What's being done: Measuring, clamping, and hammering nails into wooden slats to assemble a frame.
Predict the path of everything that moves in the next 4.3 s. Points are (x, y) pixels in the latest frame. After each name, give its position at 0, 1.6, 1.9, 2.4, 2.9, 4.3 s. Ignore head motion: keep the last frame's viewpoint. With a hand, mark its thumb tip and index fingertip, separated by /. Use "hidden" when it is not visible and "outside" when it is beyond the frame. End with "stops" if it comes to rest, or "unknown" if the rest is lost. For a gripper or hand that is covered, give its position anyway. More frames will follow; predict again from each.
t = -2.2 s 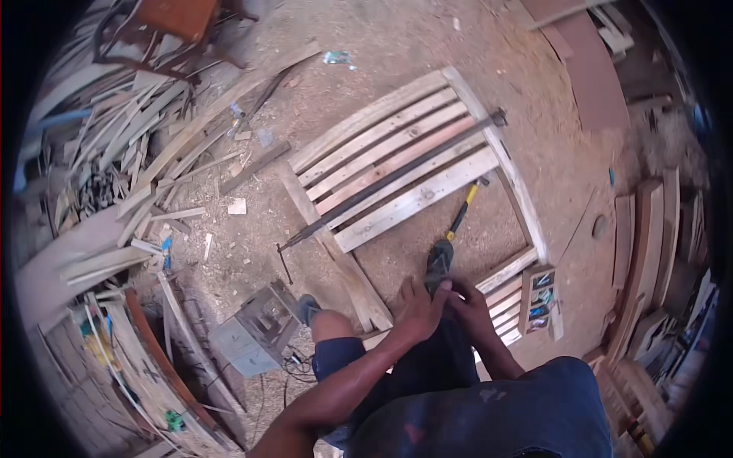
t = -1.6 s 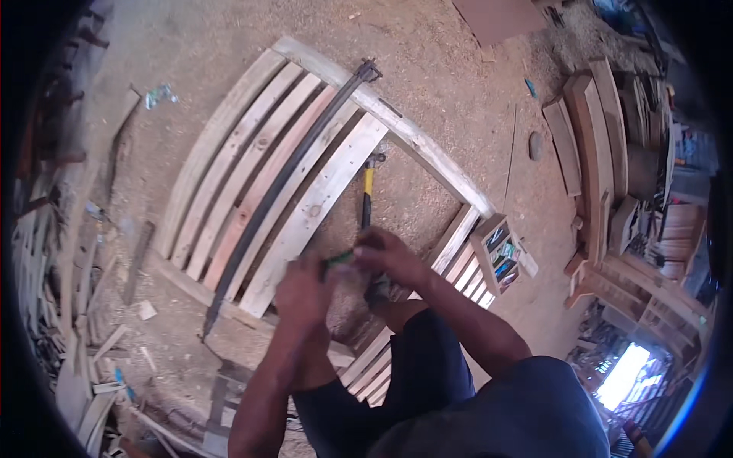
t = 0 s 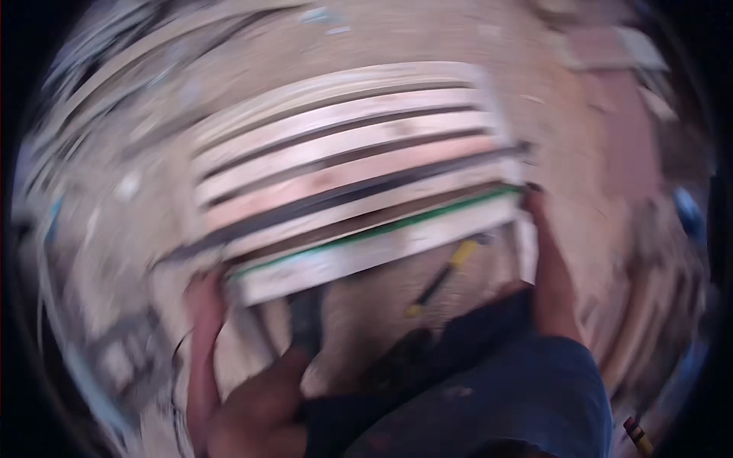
yellow and black claw hammer: (451, 268) (451, 268) (451, 268) (444, 258) (468, 266) (598, 269)
black tape measure with green blade: (222, 278) (196, 293) (254, 295) (356, 306) (365, 305) (365, 305)
left hand: (204, 291)/(210, 275) (183, 308)/(181, 298) (271, 298)/(266, 294) (415, 301)/(405, 294) (465, 249)/(461, 219) (447, 232)/(438, 191)
right hand: (507, 189)/(505, 188) (494, 194)/(493, 192) (500, 197)/(500, 195) (434, 276)/(438, 276) (496, 270)/(499, 271) (607, 227)/(591, 218)

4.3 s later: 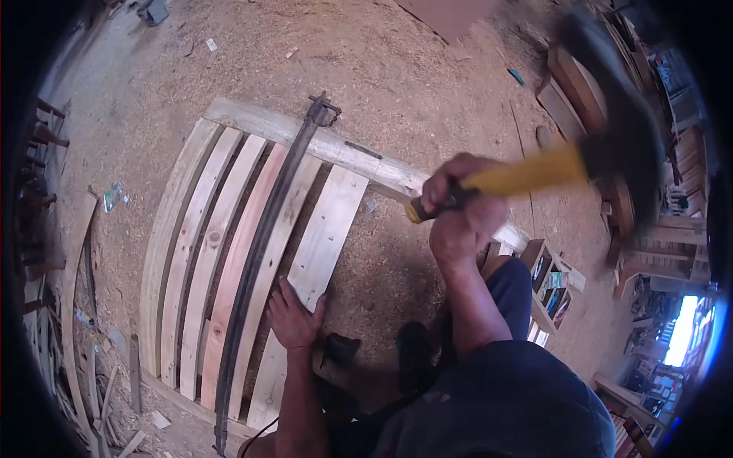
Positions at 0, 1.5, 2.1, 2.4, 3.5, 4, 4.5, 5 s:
yellow and black claw hammer: (533, 175) (310, 159) (288, 123) (297, 169) (297, 337) outside outside (307, 452)
left hand: (323, 299)/(281, 279) (315, 310)/(272, 289) (312, 315)/(268, 294) (318, 325)/(273, 303) outside outside stops
right hand: (473, 186)/(439, 179) (289, 178)/(304, 186) (255, 166)/(273, 170) (288, 181)/(302, 181) (295, 407)/(300, 396) outside outside outside

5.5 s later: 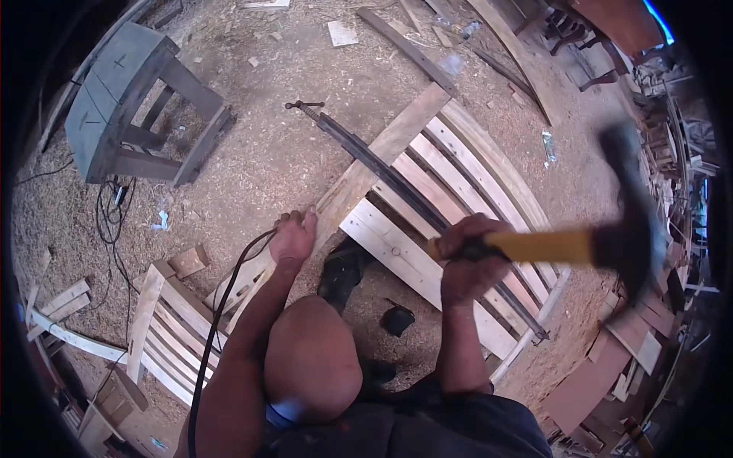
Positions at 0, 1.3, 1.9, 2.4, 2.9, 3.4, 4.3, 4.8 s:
yellow and black claw hammer: (544, 246) (411, 200) (426, 178) (462, 158) (447, 158) (509, 143) (481, 112) (474, 158)
left hand: (312, 213)/(298, 221) (321, 203)/(306, 212) (323, 199)/(309, 210) stops
right hand: (478, 227)/(449, 227) (433, 202)/(431, 212) (435, 182)/(440, 197) (468, 156)/(472, 167) (472, 154)/(474, 166) (518, 121)/(516, 131) (494, 111)/(485, 124) (488, 147)/(483, 161)

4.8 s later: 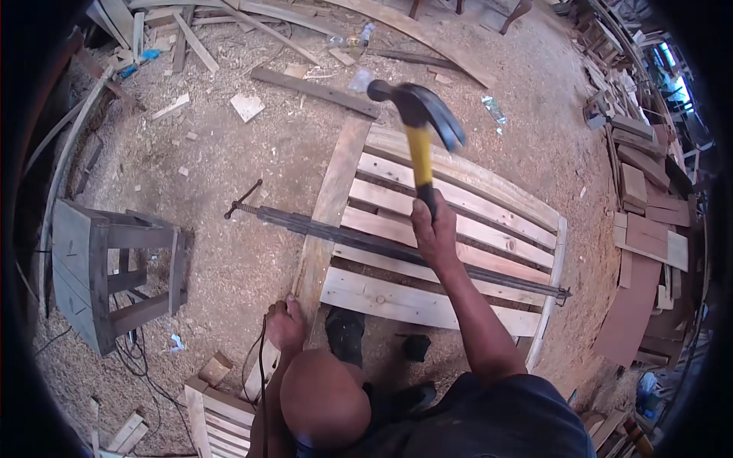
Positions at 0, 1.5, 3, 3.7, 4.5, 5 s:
yellow and black claw hammer: (423, 172) (506, 298) (494, 310) stops
long metal bar clamp: (407, 254) (407, 254) (488, 255) (463, 244) (408, 245) (398, 246)
left hand: (290, 299)/(286, 309) (194, 185)/(204, 189) (257, 172)/(241, 177) (225, 153)/(219, 156) (259, 160)/(245, 151) (257, 96)/(247, 93)
right hand: (410, 200)/(415, 208) (498, 315)/(500, 320) (465, 241)/(475, 225) (436, 223)/(443, 212) (431, 233)/(442, 220) (426, 237)/(437, 224)

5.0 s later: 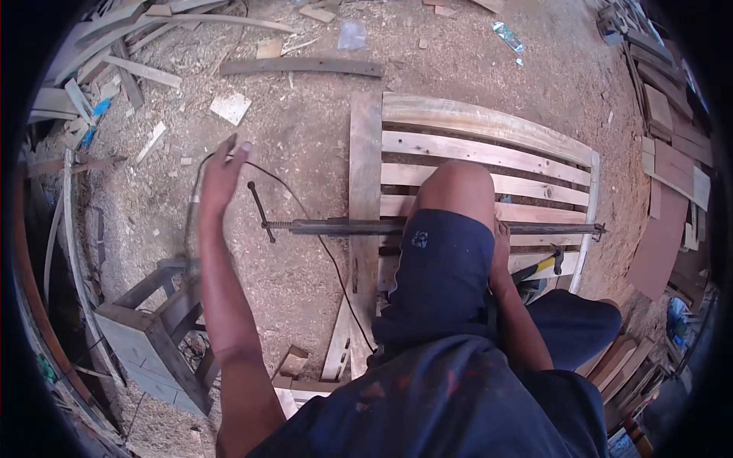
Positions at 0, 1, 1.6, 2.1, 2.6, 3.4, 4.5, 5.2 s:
long metal bar clamp: (441, 229) (504, 219) (535, 220) (552, 232) (492, 227) (487, 241) (514, 225) (551, 157)
left hand: (248, 147)/(233, 137) (274, 201)/(283, 203) (291, 204)/(311, 207) (336, 237)/(342, 227) (260, 215)/(260, 212) (271, 218)/(271, 216) (382, 247)/(365, 211) (411, 180)/(391, 136)
right hand: (471, 235)/(479, 216) (519, 219)/(528, 213) (557, 218)/(547, 226) (561, 230)/(553, 240) (525, 229)/(523, 240) (540, 233)/(533, 240) (539, 221)/(532, 229) (580, 161)/(571, 172)

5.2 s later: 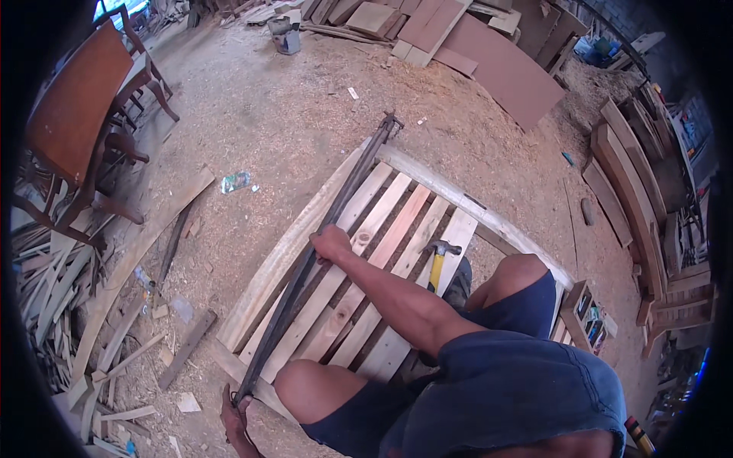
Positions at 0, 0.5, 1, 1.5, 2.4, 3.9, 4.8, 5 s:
long metal bar clamp: (309, 254) (308, 250) (279, 319) (282, 343) (288, 378) (251, 358) (299, 252) (312, 244)
left hand: (251, 400)/(229, 385) (240, 381)/(219, 368) (222, 383)/(228, 385) (216, 401)/(226, 407) (214, 425)/(222, 430) outside (214, 392)/(187, 369) (223, 379)/(206, 368)
right hand: (313, 235)/(320, 251) (314, 223)/(319, 242) (316, 259)/(317, 264) (326, 256)/(320, 259) (293, 382)/(282, 374) (240, 359)/(259, 349) (317, 222)/(324, 240) (329, 212)/(336, 223)

